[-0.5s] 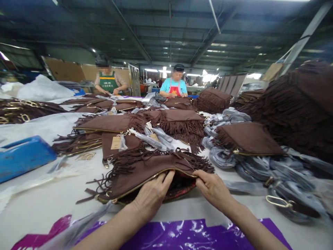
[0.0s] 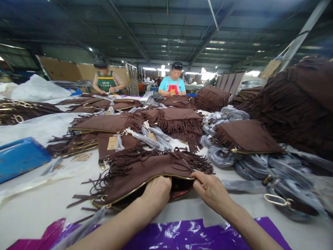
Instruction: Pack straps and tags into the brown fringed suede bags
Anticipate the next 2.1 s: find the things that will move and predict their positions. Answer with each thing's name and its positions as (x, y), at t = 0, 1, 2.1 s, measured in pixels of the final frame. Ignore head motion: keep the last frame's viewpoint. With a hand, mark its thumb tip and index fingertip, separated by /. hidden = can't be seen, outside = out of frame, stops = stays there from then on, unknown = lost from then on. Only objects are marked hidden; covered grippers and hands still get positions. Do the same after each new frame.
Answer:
brown fringed suede bag: (151, 176) (147, 179) (144, 181)
right hand: (198, 181)/(190, 181) (195, 195)/(189, 198) (189, 196)/(183, 198)

